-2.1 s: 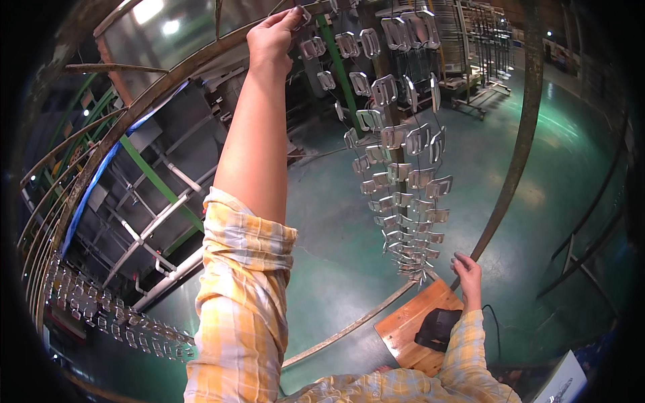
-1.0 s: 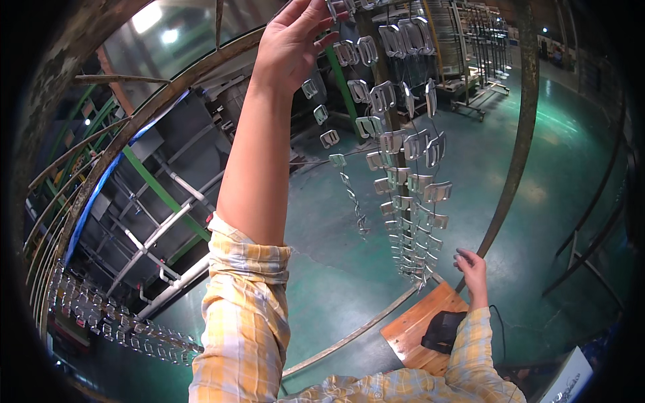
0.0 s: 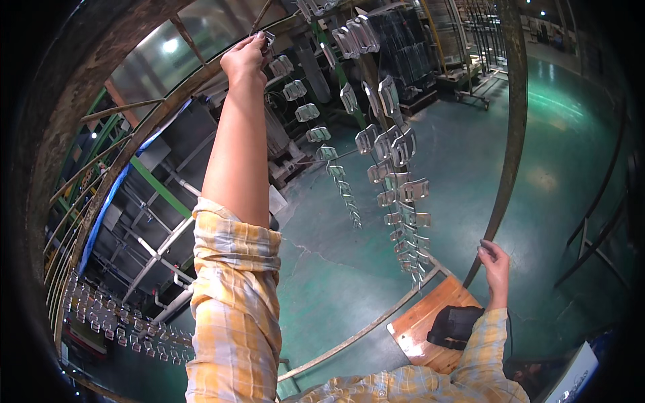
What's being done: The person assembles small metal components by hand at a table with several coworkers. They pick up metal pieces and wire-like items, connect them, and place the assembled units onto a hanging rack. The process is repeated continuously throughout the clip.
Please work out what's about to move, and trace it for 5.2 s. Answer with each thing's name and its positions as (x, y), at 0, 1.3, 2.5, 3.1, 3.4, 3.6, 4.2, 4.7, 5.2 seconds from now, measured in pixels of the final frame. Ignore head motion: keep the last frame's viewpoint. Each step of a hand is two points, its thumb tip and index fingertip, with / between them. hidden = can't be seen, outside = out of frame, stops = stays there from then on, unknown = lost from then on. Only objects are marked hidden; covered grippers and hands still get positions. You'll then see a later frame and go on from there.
strand of linked metal buckles: (319, 135) (320, 153) (320, 153) (320, 153) (320, 153) (320, 153) (320, 153) (320, 153) hidden
strand of linked metal buckles: (366, 139) (346, 132) (317, 154) (317, 154) (317, 154) (317, 154) (317, 154) (317, 154) hidden
strand of linked metal buckles: (388, 144) (388, 144) (390, 144) (342, 132) (324, 136) (333, 139) (337, 151) (337, 151) hidden
strand of linked metal buckles: (404, 148) (404, 148) (408, 146) (369, 130) (356, 140) (352, 140) (357, 148) hidden hidden
left hand: (263, 32)/(260, 36) (275, 14)/(271, 12) outside (281, 17)/(287, 15) (274, 24)/(278, 26) (276, 23)/(280, 24) (256, 66)/(250, 62) (268, 261)/(264, 247) (335, 394)/(331, 390)
right hand: (481, 250)/(482, 242) (459, 255)/(461, 246) outside outside outside/(302, 0) (289, 1)/(294, 0) (281, 13)/(289, 9) unknown

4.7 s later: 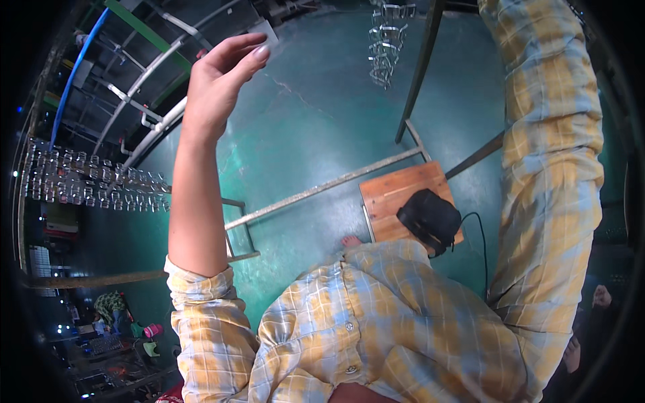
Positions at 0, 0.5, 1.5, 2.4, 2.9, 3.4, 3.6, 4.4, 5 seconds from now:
left hand: (264, 53)/(261, 41) (292, 252)/(288, 246) (379, 381)/(377, 381) outside outside outside outside outside outside

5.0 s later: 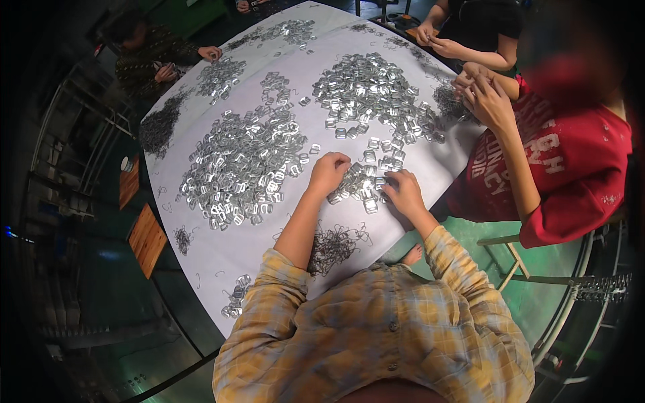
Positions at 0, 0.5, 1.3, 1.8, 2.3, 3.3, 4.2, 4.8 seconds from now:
chain of metal buckles and hooks: (383, 183) (387, 181) (384, 183) (382, 187) (382, 190) (388, 186) (408, 172) (390, 165)
left hand: (347, 166)/(347, 162) (359, 174)/(359, 172) (375, 179)/(372, 179) (372, 181)/(371, 180) (372, 188)/(369, 187) (377, 194)/(378, 191) (362, 154)/(362, 153) (379, 171)/(378, 167)
right hand: (384, 189)/(387, 176) (383, 188)/(386, 177) (386, 188)/(386, 175) (384, 193)/(386, 182) (382, 195)/(385, 181) (389, 193)/(390, 180) (410, 178)/(411, 167) (392, 175)/(396, 156)

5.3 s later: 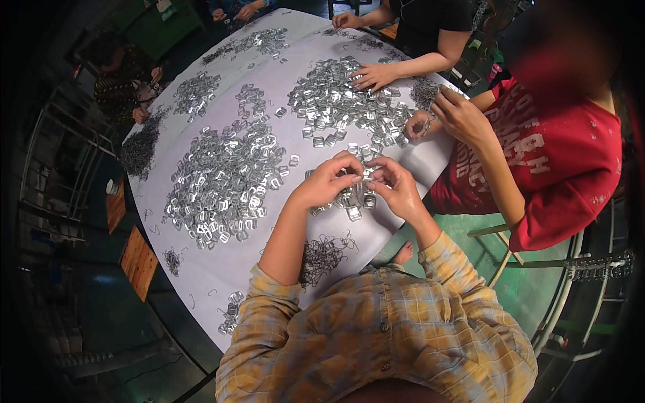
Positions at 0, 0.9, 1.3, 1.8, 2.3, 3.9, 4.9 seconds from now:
chain of metal buckles and hooks: (368, 174) (371, 190) (369, 197) (374, 200) (375, 193) (389, 185) (360, 182)
left hand: (358, 179)/(358, 176) (339, 179)/(339, 176) (340, 184)/(340, 182) (348, 190)/(346, 187) (352, 200)/(353, 196) (320, 177)/(320, 175) (351, 180)/(350, 177)
right hand: (369, 186)/(369, 166) (378, 190)/(383, 177) (369, 208)/(374, 198) (373, 211)/(379, 200) (374, 206)/(373, 192) (395, 187)/(396, 176) (364, 188)/(366, 170)

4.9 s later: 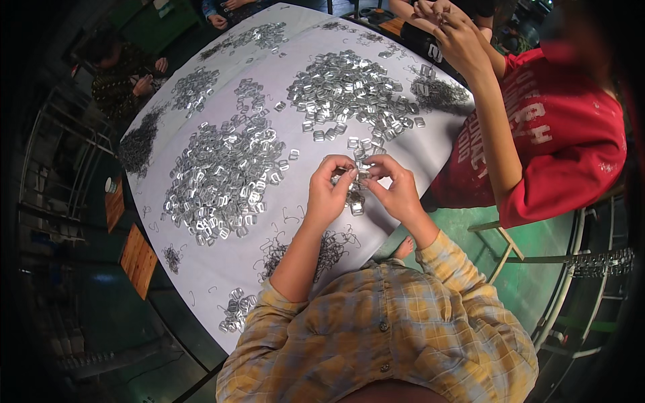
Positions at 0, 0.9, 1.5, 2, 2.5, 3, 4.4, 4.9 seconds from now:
chain of metal buckles and hooks: (363, 174) (375, 160) (379, 164) (381, 166) (394, 165) (397, 160) (367, 169) (345, 161)
left hand: (353, 172)/(352, 169) (360, 169)/(359, 165) (372, 173)/(371, 168) (373, 175)/(372, 171) (337, 159)/(339, 155) (322, 161)/(322, 160) (363, 162)/(363, 161) (330, 146)/(332, 143)
right hand: (367, 181)/(368, 162) (381, 164)/(382, 149) (383, 167)/(387, 155) (385, 168)/(387, 157) (396, 162)/(399, 152) (401, 158)/(404, 148) (376, 167)/(376, 145) (368, 171)/(370, 158)

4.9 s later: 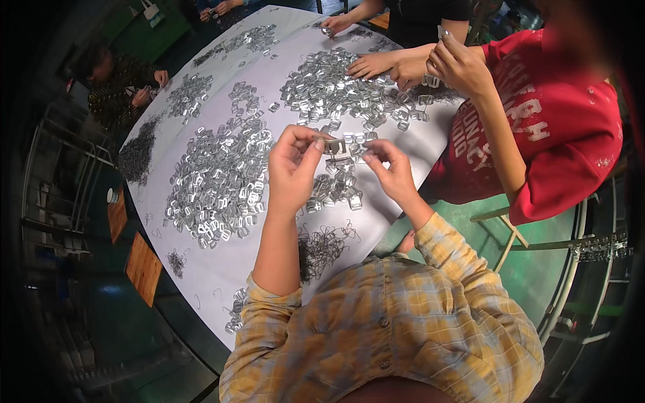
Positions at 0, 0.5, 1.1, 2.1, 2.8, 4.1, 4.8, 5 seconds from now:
chain of metal buckles and hooks: (336, 156) (305, 166) (327, 163) (388, 160) (428, 153) (403, 158) (367, 164) (350, 162)
left hand: (320, 142)/(322, 139) (291, 152)/(290, 150) (312, 147)/(312, 145) (383, 159)/(383, 155) (359, 141)/(357, 139) (368, 139)/(364, 135) (355, 144)/(352, 141) (336, 146)/(332, 141)
right hand: (361, 165)/(363, 152) (339, 186)/(344, 183) (357, 156)/(358, 144) (400, 148)/(404, 128) (430, 149)/(437, 133) (402, 145)/(411, 130) (371, 156)/(380, 141) (377, 152)/(382, 145)

